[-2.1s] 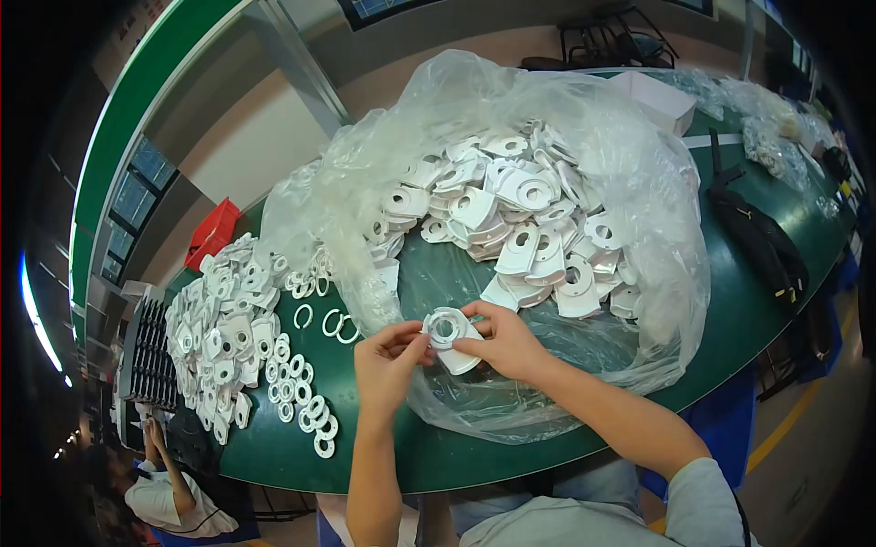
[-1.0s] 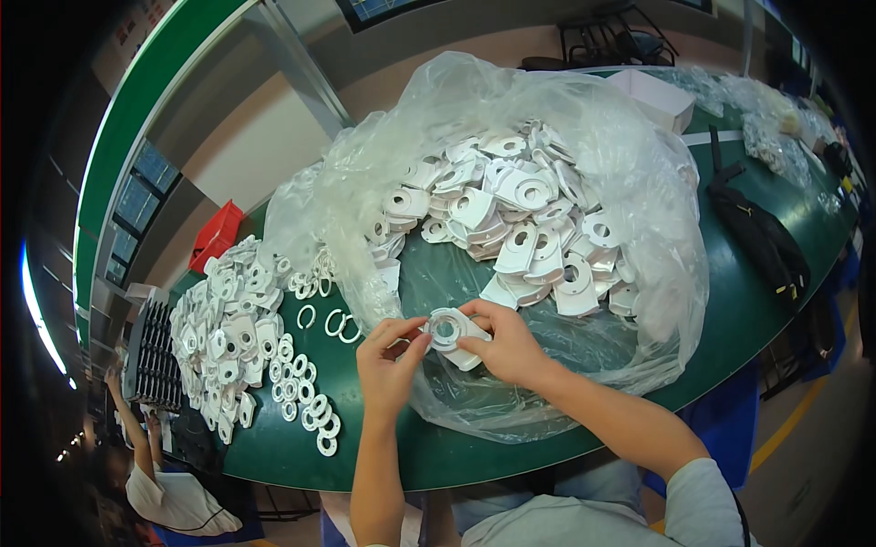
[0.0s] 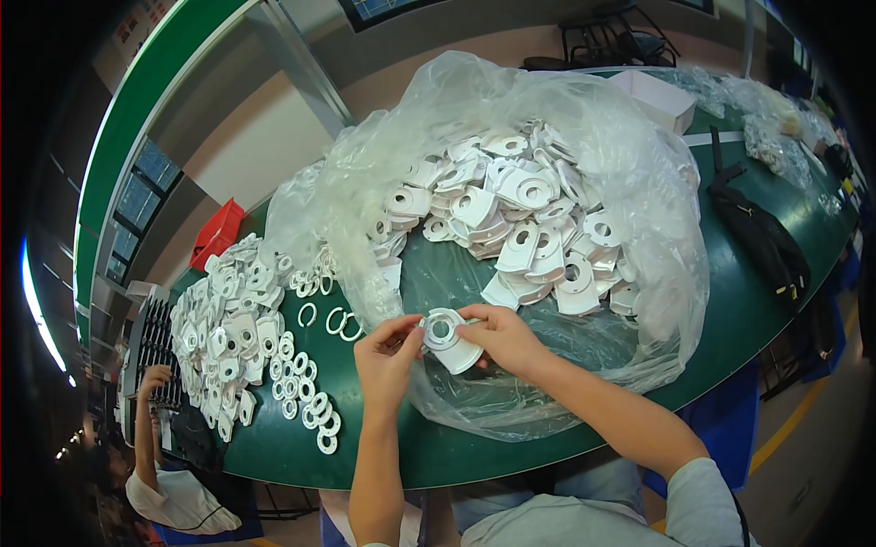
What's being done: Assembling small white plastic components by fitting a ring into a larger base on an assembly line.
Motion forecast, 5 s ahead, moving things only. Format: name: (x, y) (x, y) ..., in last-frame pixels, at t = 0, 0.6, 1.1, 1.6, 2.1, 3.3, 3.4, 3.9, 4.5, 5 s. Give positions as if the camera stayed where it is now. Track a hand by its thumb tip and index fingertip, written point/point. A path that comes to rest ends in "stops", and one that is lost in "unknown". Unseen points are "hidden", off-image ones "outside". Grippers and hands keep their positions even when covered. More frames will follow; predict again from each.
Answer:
white plastic base: (452, 341) (454, 331) (455, 339) (448, 334) (450, 338) (452, 333) (451, 334) (456, 341) (460, 325) (258, 414)
white split ring: (439, 328) (439, 320) (443, 327) (444, 332) (445, 337) hidden hidden (445, 327) (449, 314) (249, 410)
left hand: (419, 331)/(419, 317) (425, 333)/(422, 318) (423, 332)/(424, 325) (435, 341)/(435, 318) (440, 349)/(438, 331) (435, 357)/(429, 350) (436, 357)/(429, 350) (441, 334)/(436, 316) (448, 335)/(443, 315) (243, 414)/(251, 417)
right hand: (460, 329)/(448, 324) (454, 340)/(449, 317) (452, 339)/(447, 333) (453, 335)/(456, 335) (452, 342)/(456, 343) (462, 359)/(449, 345) (461, 360)/(449, 345) (462, 324)/(451, 320) (463, 341)/(452, 310) (477, 352)/(458, 334)

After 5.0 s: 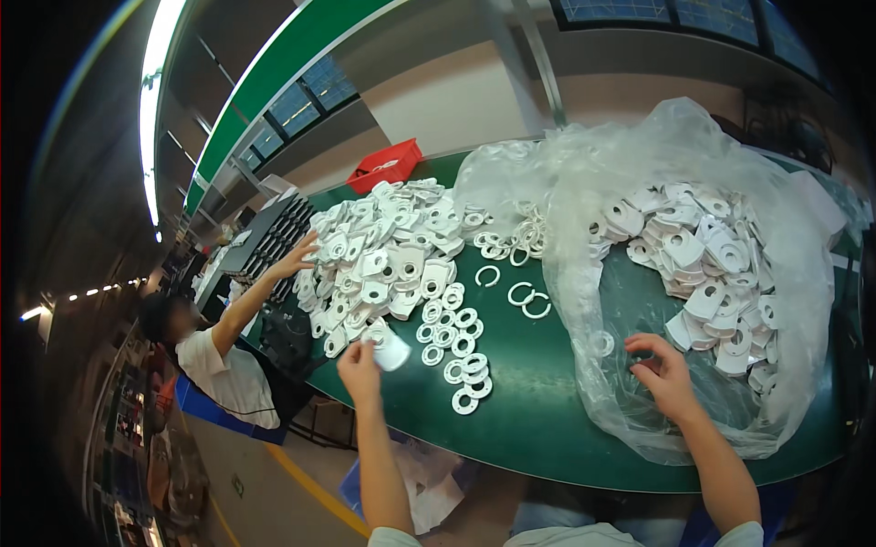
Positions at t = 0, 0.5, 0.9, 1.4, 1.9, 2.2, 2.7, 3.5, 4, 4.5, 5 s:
white plastic base: (704, 299) (704, 299) (704, 299) (702, 297) (614, 344) (612, 350) (640, 338) (641, 341) (641, 349) (636, 349) (635, 340)
white round ring insert: hidden hidden hidden hidden hidden (460, 365) (469, 323) (631, 328) (631, 338) (627, 337) (626, 326)
white split ring: (520, 294) (520, 294) (520, 294) (520, 294) (520, 294) (520, 294) (520, 294) (520, 294) (534, 296) (506, 289) (619, 319)
left hand: (368, 339)/(375, 346) (321, 308)/(323, 308) (453, 302)/(454, 290) (540, 322)/(542, 295) (462, 358)/(459, 346) (477, 376)/(474, 355) (481, 321)/(473, 322) (616, 324)/(617, 315) (563, 309)/(564, 300) (510, 279)/(510, 271) (607, 309)/(612, 305)
right hand: (637, 373)/(631, 351) (640, 375)/(634, 358) (628, 370)/(620, 359) (695, 315)/(697, 305) (633, 367)/(625, 353) (626, 365)/(630, 348) (636, 352)/(638, 332) (633, 348)/(631, 331) (641, 339)/(631, 339) (642, 334)/(630, 340) (638, 346)/(630, 326)

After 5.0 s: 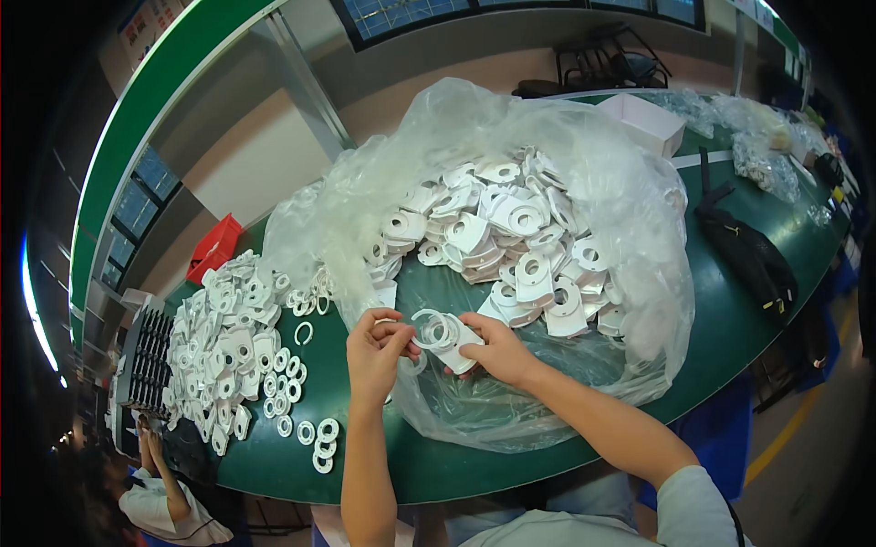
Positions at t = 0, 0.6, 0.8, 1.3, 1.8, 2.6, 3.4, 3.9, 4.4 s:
white plastic base: (452, 342) (453, 348) (454, 344) (458, 341) (463, 344) (453, 361) hidden hidden hidden
white plastic base: (532, 278) (532, 278) (532, 278) (532, 278) (532, 278) (532, 278) (532, 278) (532, 278) (514, 285)
white round ring insert: (438, 332) (441, 337) (443, 334) (448, 329) (456, 335) (443, 354) hidden hidden hidden
white round ring insert: (327, 429) (327, 429) (327, 429) (327, 429) (327, 429) (327, 429) (327, 429) (332, 419) (315, 392)
white split ring: (428, 328) (437, 339) (440, 335) (446, 328) (453, 331) (442, 353) hidden hidden hidden
left hand: (407, 326)/(412, 319) (421, 337)/(424, 323) (415, 332)/(419, 319) (426, 335)/(431, 326) (436, 341)/(438, 329) (440, 364)/(436, 339) (200, 382)/(188, 372) (344, 440)/(330, 417) (304, 396)/(308, 390)
right hand: (459, 346)/(444, 330) (454, 350)/(442, 334) (453, 346)/(444, 332) (456, 341)/(449, 331) (459, 328)/(453, 338) (466, 330)/(455, 342) (469, 338)/(462, 356) (483, 325)/(483, 312) (512, 321)/(519, 299)

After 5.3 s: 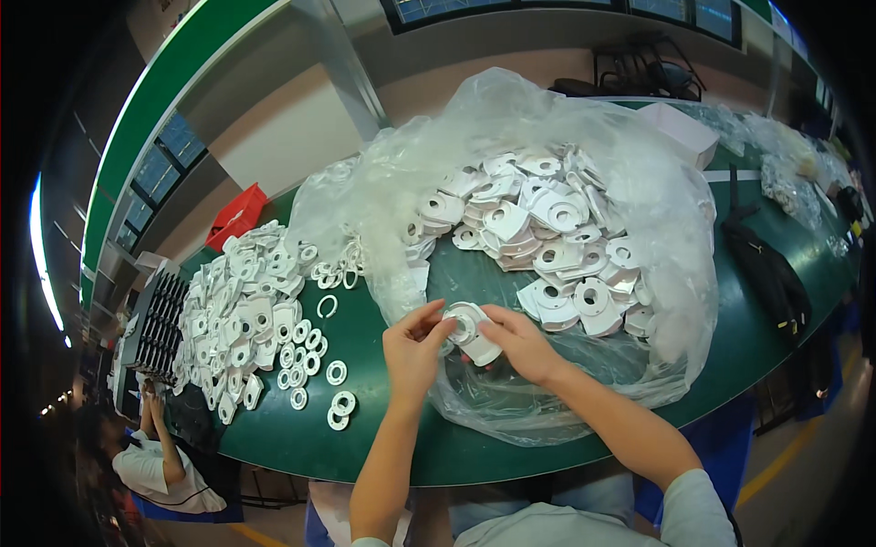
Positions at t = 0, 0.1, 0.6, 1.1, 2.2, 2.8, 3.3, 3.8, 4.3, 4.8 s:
white plastic base: (472, 334) (474, 336) (481, 340) (480, 338) (479, 337) (484, 339) (484, 340) (481, 357) (486, 334) (481, 358)
white round ring insert: (460, 325) (464, 325) (474, 330) (471, 328) (470, 326) (476, 328) (478, 331) (474, 350) hidden hidden
white split ring: (402, 368) (402, 368) (402, 368) (399, 353) (465, 327) (473, 327) (475, 328) (472, 348) hidden hidden
left hand: (452, 321)/(447, 305) (456, 322)/(451, 309) (390, 345)/(387, 333) (389, 346)/(389, 339) (450, 323)/(450, 310) (458, 331)/(459, 318) (459, 336)/(460, 321) (457, 342)/(459, 338) (461, 345)/(460, 333) (470, 368)/(465, 358)
right hand: (479, 328)/(463, 323) (474, 337)/(463, 328) (485, 323)/(474, 333) (486, 319)/(474, 331) (479, 338)/(467, 324) (476, 336)/(469, 330) (482, 327)/(473, 333) (477, 339)/(475, 355) (486, 347)/(478, 332) (489, 370)/(481, 359)

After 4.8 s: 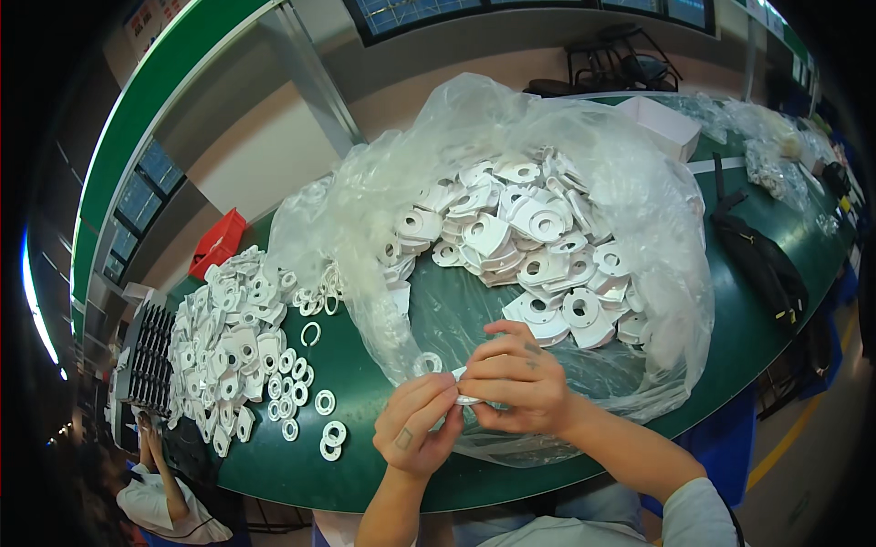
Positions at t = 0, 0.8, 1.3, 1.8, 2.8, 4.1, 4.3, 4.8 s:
white plastic base: (465, 387) (465, 364) (292, 378) hidden hidden hidden hidden hidden
white plastic base: (542, 315) (542, 315) (542, 315) (542, 315) (517, 319) (480, 354) (485, 352) (482, 363)
white round ring insert: hidden (454, 356) (279, 372) hidden hidden hidden hidden hidden
white round ring insert: hidden hidden hidden hidden hidden hidden (377, 391) (466, 352)
white split ring: hidden (453, 355) (278, 373) hidden hidden hidden hidden hidden
left hand: (456, 397)/(449, 389) (463, 375)/(456, 342) (281, 380)/(276, 373) (249, 329)/(238, 313) (321, 324)/(313, 305) (372, 410)/(354, 387) (368, 405)/(361, 392) (449, 358)/(449, 340)
right hand: (476, 398)/(465, 389) (470, 372)/(455, 345) (476, 379)/(459, 354) (461, 389)/(451, 381) (527, 329)/(510, 316) (494, 361)/(483, 347) (494, 361)/(488, 345) (480, 369)/(471, 353)

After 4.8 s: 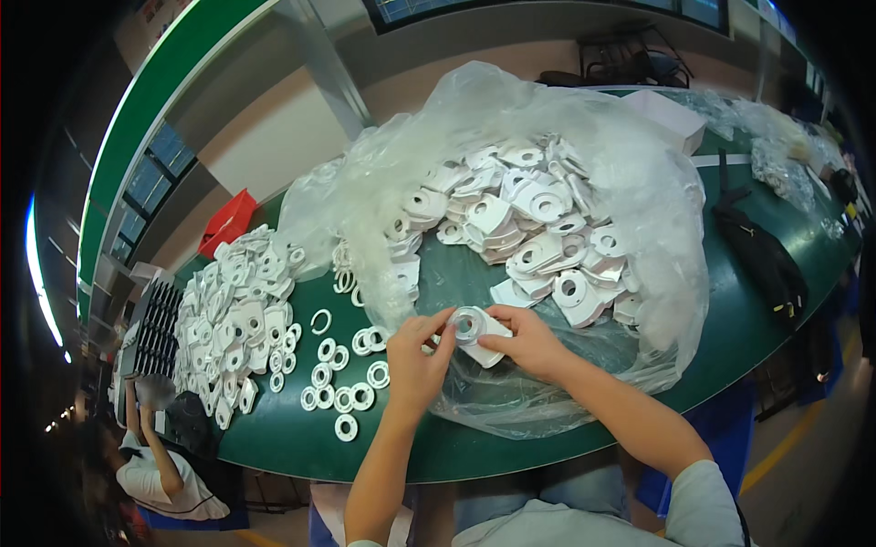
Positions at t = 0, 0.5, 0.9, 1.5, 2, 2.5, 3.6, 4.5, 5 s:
white split ring: hidden hidden (353, 301) (346, 280) (450, 309) (465, 314) (472, 313) (470, 321) (475, 328)
left hand: (449, 329)/(449, 312) (460, 338)/(450, 317) (358, 306)/(353, 298) (331, 291)/(331, 284) (429, 311)/(433, 304) (448, 319)/(448, 314) (455, 322)/(455, 311) (459, 331)/(460, 309) (465, 333)/(465, 322)
right hand: (479, 342)/(471, 327) (481, 333)/(474, 326) (485, 330)/(478, 324) (487, 318)/(478, 316) (485, 328)/(476, 311) (486, 338)/(475, 310) (481, 325)/(473, 314) (481, 323)/(478, 325) (481, 327)/(490, 334)

